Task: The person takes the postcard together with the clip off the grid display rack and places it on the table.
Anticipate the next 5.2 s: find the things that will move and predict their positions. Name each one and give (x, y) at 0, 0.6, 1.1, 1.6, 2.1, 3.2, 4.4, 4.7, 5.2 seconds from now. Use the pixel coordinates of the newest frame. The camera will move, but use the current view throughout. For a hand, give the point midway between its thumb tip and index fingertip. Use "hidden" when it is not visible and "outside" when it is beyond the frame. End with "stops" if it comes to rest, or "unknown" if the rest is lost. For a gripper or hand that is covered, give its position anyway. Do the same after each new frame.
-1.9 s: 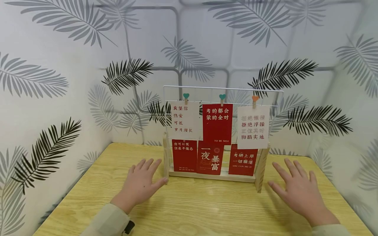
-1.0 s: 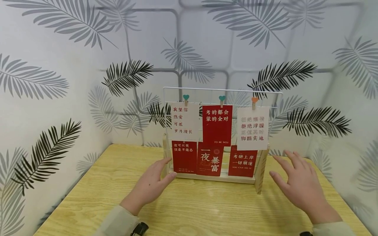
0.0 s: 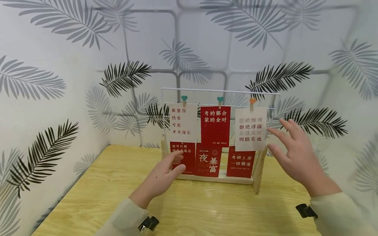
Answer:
left hand: (187, 155) (193, 154) (202, 154) (208, 153) (216, 148) (230, 139) (237, 131) (237, 129) (237, 127)
right hand: (263, 135) (261, 120) unknown

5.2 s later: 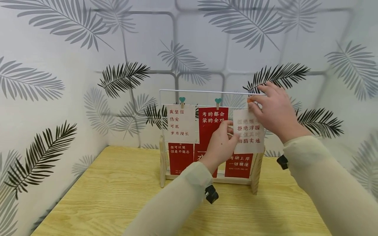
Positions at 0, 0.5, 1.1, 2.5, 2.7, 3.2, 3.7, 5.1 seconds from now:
wooden clip with orange heart: (250, 104) (250, 105) (250, 106) (250, 107) (250, 107) (251, 108) (253, 106) (259, 110)
left hand: (235, 127) (234, 126) (233, 125) (232, 124) (232, 124) (232, 124) (233, 124) (228, 130)
right hand: (246, 103) (246, 102) (246, 103) (247, 105) (247, 106) (248, 105) (250, 104) (258, 107)

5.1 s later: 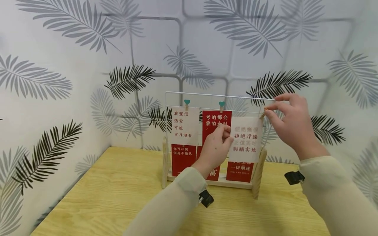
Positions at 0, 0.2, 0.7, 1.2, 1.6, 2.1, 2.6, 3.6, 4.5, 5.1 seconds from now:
white postcard with red and grey text: (246, 139) (246, 142) (244, 146) (241, 152) (241, 157) (241, 162) (240, 171) (242, 188) (240, 193) (242, 201)
wooden clip with orange heart: (262, 115) (264, 118) (265, 124) (268, 134) (268, 143) (269, 151) (268, 161) (275, 178) (279, 190) (278, 198)
left hand: (230, 133) (230, 135) (229, 139) (227, 145) (227, 149) (226, 153) (227, 161) (228, 176) (227, 180) (229, 187)
right hand: (261, 111) (262, 113) (263, 120) (265, 130) (267, 137) (265, 145) (265, 154) (270, 170) (272, 180) (272, 187)

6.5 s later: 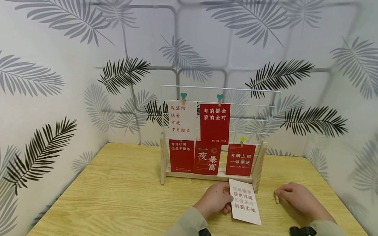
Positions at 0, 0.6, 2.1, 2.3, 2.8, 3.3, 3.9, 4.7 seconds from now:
left hand: (231, 187) (230, 188) (231, 182) (230, 181) (230, 180) (229, 177) (230, 176) (228, 169)
right hand: (269, 186) (268, 185) (268, 175) (267, 175) (268, 173) (266, 172) (266, 170) (263, 162)

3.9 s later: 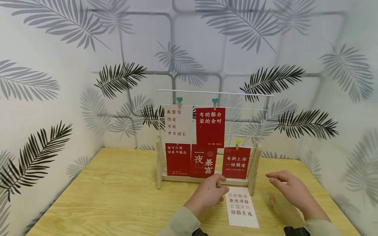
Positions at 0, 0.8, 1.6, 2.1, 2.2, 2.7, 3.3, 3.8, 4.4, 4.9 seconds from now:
left hand: (226, 179) (224, 172) (214, 158) (208, 154) (207, 153) (203, 147) (199, 141) (198, 137) (198, 133) (198, 131)
right hand: (261, 172) (258, 164) (250, 155) (246, 148) (246, 146) (243, 137) (239, 125) (232, 116) (222, 107) (215, 104)

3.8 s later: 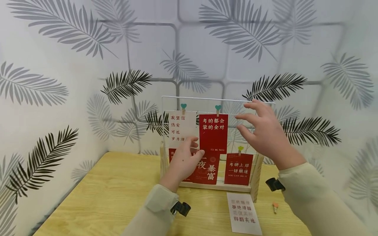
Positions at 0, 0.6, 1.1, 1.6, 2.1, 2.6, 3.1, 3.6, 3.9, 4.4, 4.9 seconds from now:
right hand: (234, 121) (225, 113) (218, 110) (216, 109) (215, 109) (216, 107) stops

